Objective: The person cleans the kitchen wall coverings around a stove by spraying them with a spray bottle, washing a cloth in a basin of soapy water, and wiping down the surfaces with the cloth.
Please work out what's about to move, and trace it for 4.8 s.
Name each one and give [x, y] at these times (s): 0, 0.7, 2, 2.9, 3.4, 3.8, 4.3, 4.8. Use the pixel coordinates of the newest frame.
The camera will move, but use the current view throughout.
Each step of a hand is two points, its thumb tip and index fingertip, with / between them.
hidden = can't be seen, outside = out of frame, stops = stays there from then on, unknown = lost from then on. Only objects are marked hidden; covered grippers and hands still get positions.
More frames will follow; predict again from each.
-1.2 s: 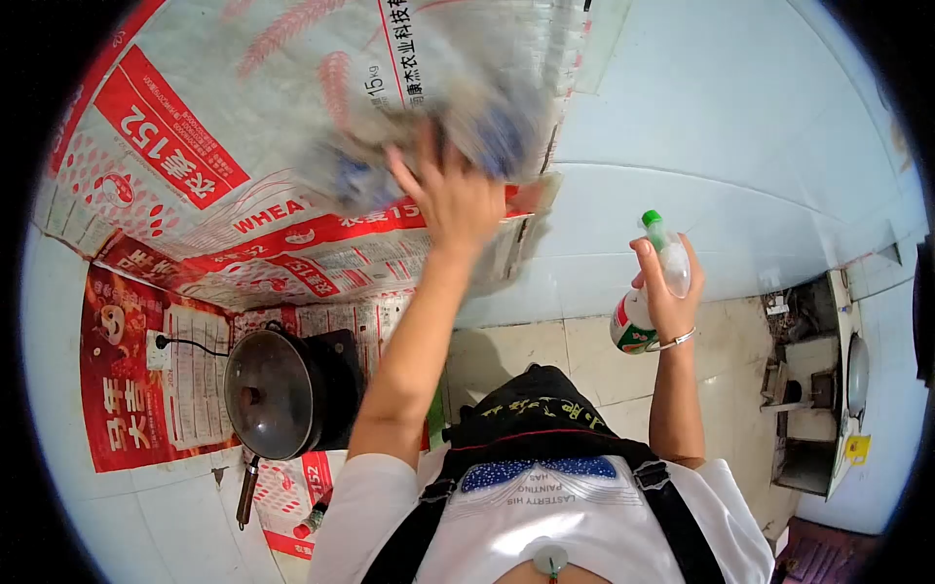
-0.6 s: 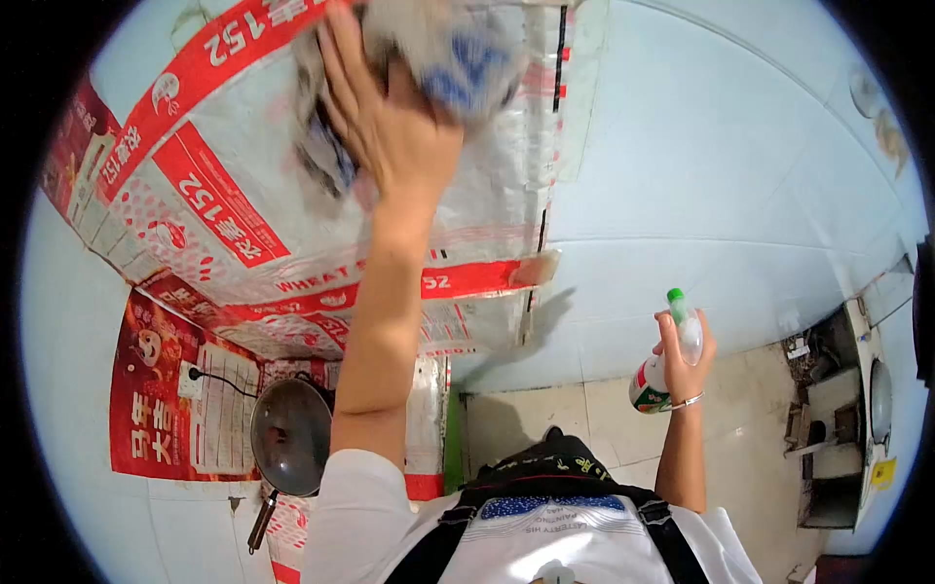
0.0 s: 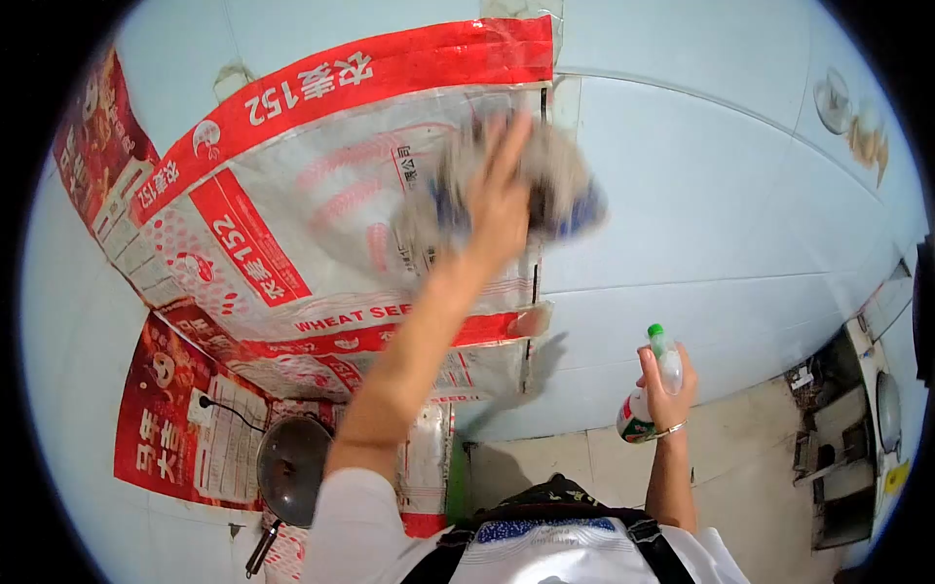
gray and blue cloth: [504, 182] [453, 326] [374, 258] [351, 108] [263, 147] [226, 198] [125, 204] [102, 252]
spray bottle with green nozzle: [650, 390] [645, 393] [589, 335] [574, 323] [599, 330] [522, 320] [500, 308] [498, 288]
left hand: [520, 182]/[513, 187] [445, 320]/[442, 304] [420, 254]/[408, 236] [425, 105]/[399, 72] [295, 148]/[269, 121] [254, 181]/[212, 165] [145, 183]/[133, 174] [99, 217]/[112, 214]
right hand: [645, 348]/[651, 349] [629, 364]/[640, 363] [574, 311]/[575, 303] [564, 301]/[566, 292] [590, 305]/[591, 294] [506, 301]/[513, 288] [490, 288]/[492, 269] [488, 286]/[487, 277]

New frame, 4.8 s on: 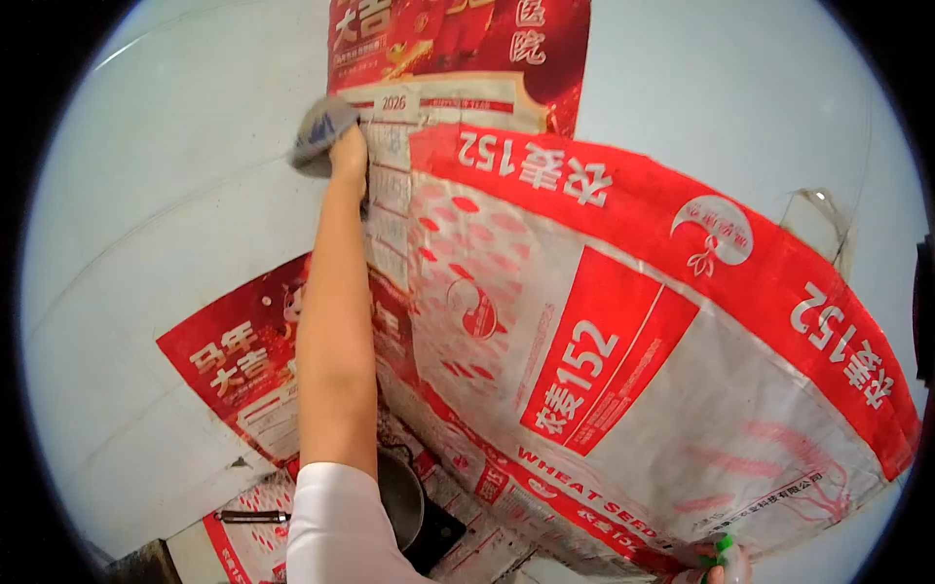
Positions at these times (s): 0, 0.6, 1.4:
gray and blue cloth: [324, 134] [456, 392] [387, 419]
spray bottle with green nozzle: [716, 569] [679, 581] [668, 573]
left hand: [350, 92]/[367, 104] [476, 392]/[466, 374] [387, 390]/[399, 388]
right hand: [713, 565]/[713, 549] [718, 564]/[713, 540] [717, 537]/[718, 520]

